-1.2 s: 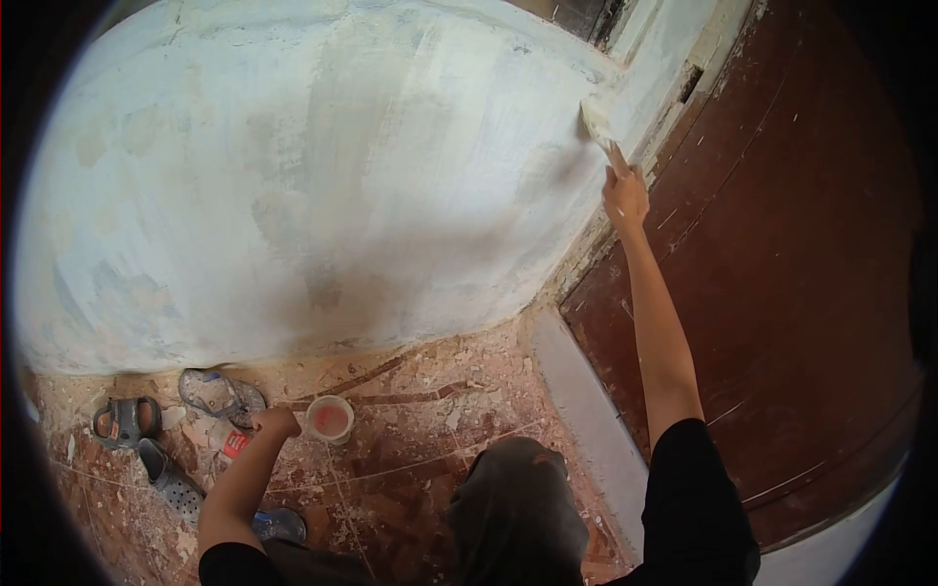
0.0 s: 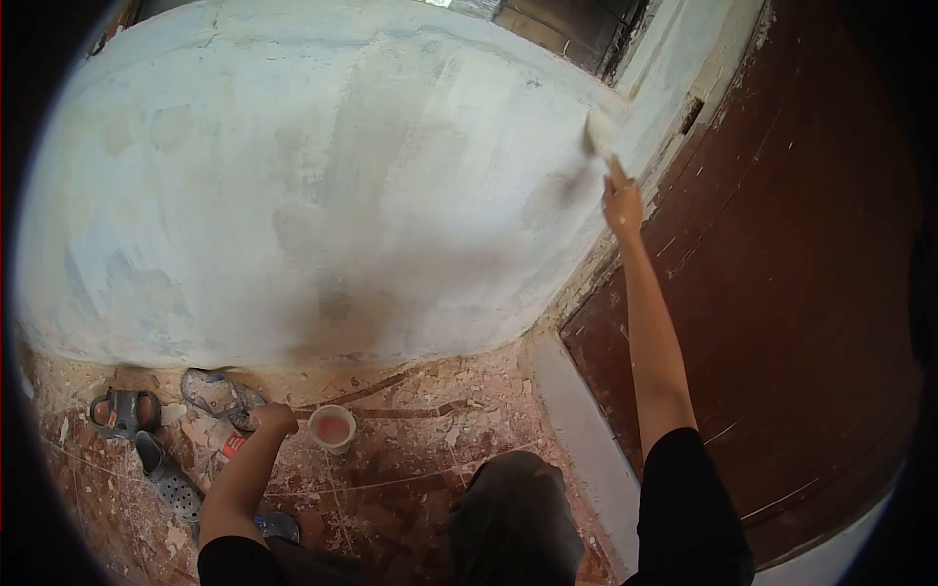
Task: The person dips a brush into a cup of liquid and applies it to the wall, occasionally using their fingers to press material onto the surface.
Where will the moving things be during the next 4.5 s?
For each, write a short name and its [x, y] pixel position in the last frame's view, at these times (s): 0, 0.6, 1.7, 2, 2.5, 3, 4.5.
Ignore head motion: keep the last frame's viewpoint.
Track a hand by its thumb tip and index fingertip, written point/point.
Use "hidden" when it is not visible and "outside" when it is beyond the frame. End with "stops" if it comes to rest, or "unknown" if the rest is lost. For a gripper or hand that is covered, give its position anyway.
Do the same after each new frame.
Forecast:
wide paintbrush: [607, 149] [598, 181] [536, 129] [562, 123] [555, 115] [492, 207] [433, 153]
right hand: [612, 180]/[619, 158] [608, 204]/[610, 182] [542, 148]/[527, 147] [562, 141]/[546, 145] [558, 136]/[545, 143] [502, 227]/[489, 243] [444, 150]/[431, 183]

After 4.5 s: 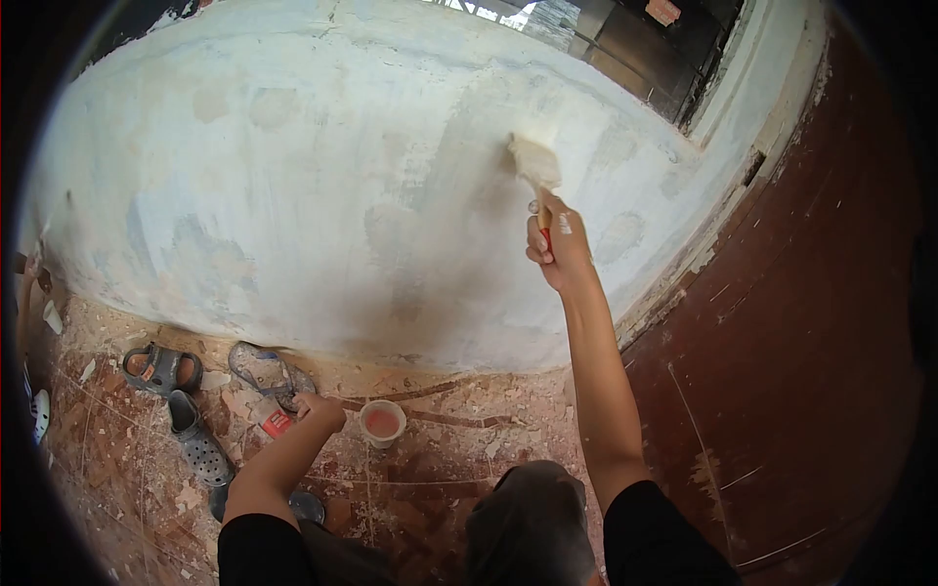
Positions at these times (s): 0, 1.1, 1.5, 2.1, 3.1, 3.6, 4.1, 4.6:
wide paintbrush: [539, 182] [529, 111] [526, 118] [455, 162] [387, 61] [408, 99] [389, 98] [370, 70]
left hand: [332, 429]/[318, 419] [338, 430]/[325, 422] [337, 429]/[324, 422] [335, 427]/[322, 418] [333, 422]/[324, 418] [322, 430]/[312, 428] [338, 405]/[336, 403] [384, 395]/[375, 387]
right hand: [549, 181]/[535, 208] [533, 120]/[518, 140] [524, 132]/[507, 155] [462, 180]/[448, 216] [413, 76]/[422, 67] [431, 129]/[437, 122] [413, 120]/[414, 108] [399, 102]/[402, 90]

